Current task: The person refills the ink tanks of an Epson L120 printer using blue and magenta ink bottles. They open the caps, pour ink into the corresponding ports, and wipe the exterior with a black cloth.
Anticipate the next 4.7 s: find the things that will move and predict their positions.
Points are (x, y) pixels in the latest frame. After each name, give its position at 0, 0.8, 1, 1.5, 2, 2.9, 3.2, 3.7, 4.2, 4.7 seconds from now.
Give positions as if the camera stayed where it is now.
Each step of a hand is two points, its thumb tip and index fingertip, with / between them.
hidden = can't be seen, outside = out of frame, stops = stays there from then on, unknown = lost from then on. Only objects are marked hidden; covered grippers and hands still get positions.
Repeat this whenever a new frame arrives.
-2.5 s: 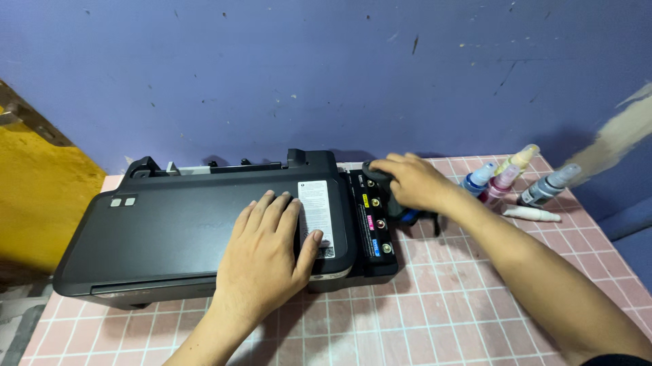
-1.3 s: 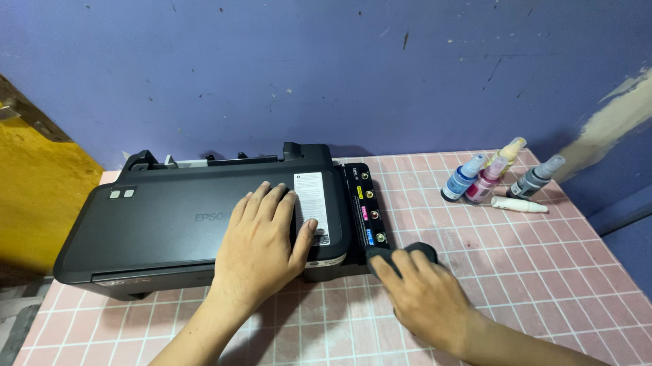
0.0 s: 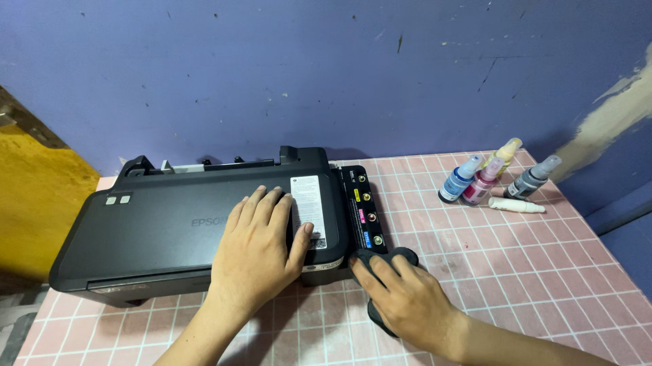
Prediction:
black cloth with blue trim: (387, 272) (394, 239) (389, 219) (393, 216) (408, 276) (408, 258) (411, 271) (412, 270) (412, 289) (415, 301)
right hand: (374, 295)/(356, 261) (387, 216)/(385, 197) (380, 188)/(376, 177) (376, 185)/(368, 182) (391, 245)/(378, 233) (398, 223)/(382, 221) (397, 235)/(389, 224) (398, 238)/(387, 227) (399, 255)/(384, 243) (401, 267)/(387, 254)

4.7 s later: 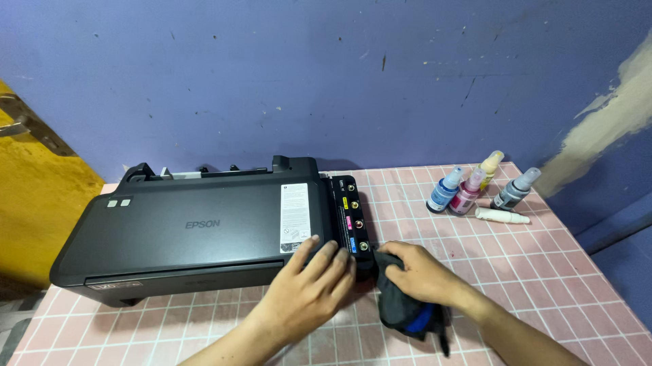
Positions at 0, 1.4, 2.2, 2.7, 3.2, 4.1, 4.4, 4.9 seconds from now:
black cloth with blue trim: (403, 303) (401, 270) (500, 285) (480, 268) (473, 284) (441, 280) (493, 270) (439, 250)
left hand: (341, 287)/(348, 258) (347, 296)/(352, 268) (363, 322)/(358, 290) (363, 323)/(358, 291) (364, 322)/(356, 295) (361, 331)/(363, 298) stops
right hand: (390, 269)/(377, 257) (398, 250)/(379, 232) (492, 278)/(467, 266) (480, 271)/(454, 259) (473, 256)/(464, 237) (453, 293)/(427, 276) (510, 285)/(477, 257) (455, 263)/(423, 233)

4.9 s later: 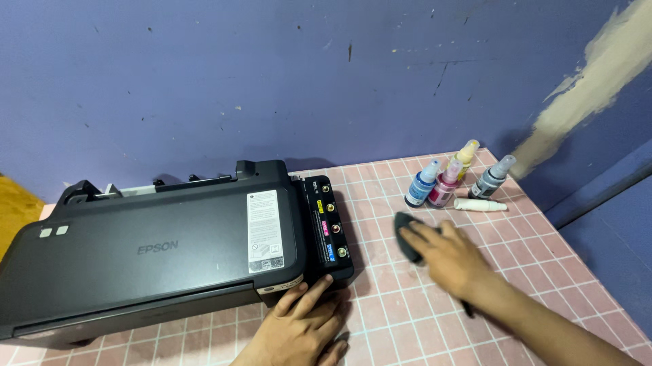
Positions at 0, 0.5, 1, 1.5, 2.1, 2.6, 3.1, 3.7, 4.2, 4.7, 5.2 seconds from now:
black cloth with blue trim: (420, 246) (458, 282) (392, 298) (424, 275) (395, 272) (421, 232) (472, 194) (425, 302) (413, 300) (430, 282) (419, 279)
left hand: (343, 345)/(342, 311) (344, 339)/(349, 312) (391, 293)/(374, 274) (403, 299)/(378, 273) (407, 203)/(403, 211) (386, 159)/(367, 151) (396, 176)/(402, 162) (368, 294)/(366, 281) (378, 258)/(380, 245) (408, 285)/(405, 246) (441, 230)/(431, 251)
right hand: (436, 258)/(403, 230) (455, 261)/(442, 246) (390, 281)/(395, 254) (475, 238)/(466, 215) (453, 218)/(457, 206) (480, 184)/(495, 165) (552, 216)/(546, 201) (465, 282)/(462, 267) (437, 262)/(425, 240) (468, 258)/(461, 226) (463, 292)/(437, 255)

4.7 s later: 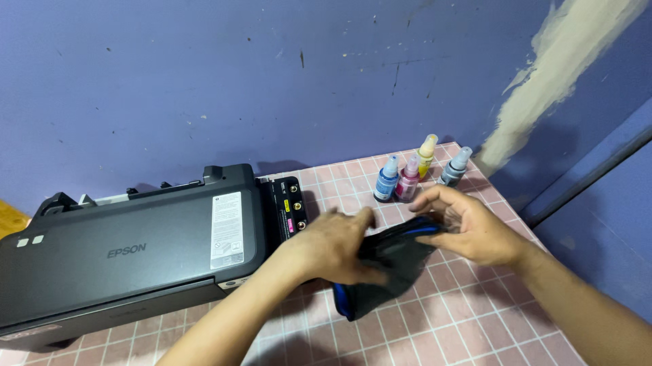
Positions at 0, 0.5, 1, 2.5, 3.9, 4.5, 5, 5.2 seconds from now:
black cloth with blue trim: (387, 266) (376, 264) (373, 240) (291, 213) (276, 268) (294, 262) (302, 248) (291, 225)
left hand: (365, 271)/(364, 235) (385, 214)/(382, 236) (342, 219)/(326, 217) (262, 267)/(247, 248) (197, 299)/(181, 279) (195, 302)/(196, 281) (205, 300)/(199, 281) (207, 299)/(207, 281)
right hand: (422, 242)/(414, 212) (421, 275)/(401, 243) (421, 230)/(407, 215) (286, 210)/(278, 194) (248, 302)/(215, 278) (272, 293)/(241, 267) (288, 263)/(255, 247) (279, 218)/(254, 208)

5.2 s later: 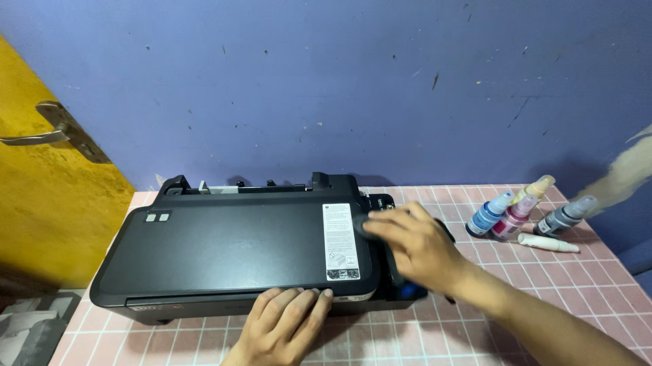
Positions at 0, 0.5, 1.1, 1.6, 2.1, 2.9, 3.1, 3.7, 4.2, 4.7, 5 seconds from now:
black cloth with blue trim: (405, 250) (387, 198) (419, 273) (400, 230) (405, 269) (373, 198) (371, 181) (374, 198) (357, 185) (354, 181) (356, 186)
right hand: (390, 240)/(369, 226) (361, 182)/(347, 174) (398, 287)/(370, 282) (370, 228)/(349, 222) (374, 292)/(348, 283) (358, 194)/(334, 194) (351, 178)/(329, 175) (348, 191)/(332, 185) (335, 184)/(320, 180) (331, 184)/(317, 179) (335, 200)/(315, 196)

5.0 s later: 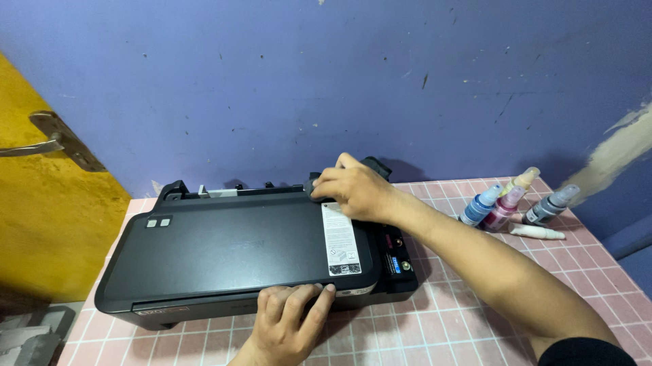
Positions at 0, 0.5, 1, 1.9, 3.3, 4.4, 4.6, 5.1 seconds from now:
black cloth with blue trim: (354, 183) (376, 252) (357, 195) (386, 262) (406, 205) (395, 214) (402, 223) (428, 242)
left hand: (325, 300)/(328, 284) (322, 308)/(324, 295) (326, 300)/(322, 304) (331, 307)/(322, 309) (348, 310)/(330, 298) stops
right hand: (335, 197)/(315, 194) (363, 284)/(334, 291) (333, 208)/(314, 204) (359, 303)/(342, 293) (389, 208)/(370, 204) (361, 188)/(357, 182) (372, 208)/(363, 199) (409, 230)/(390, 229)

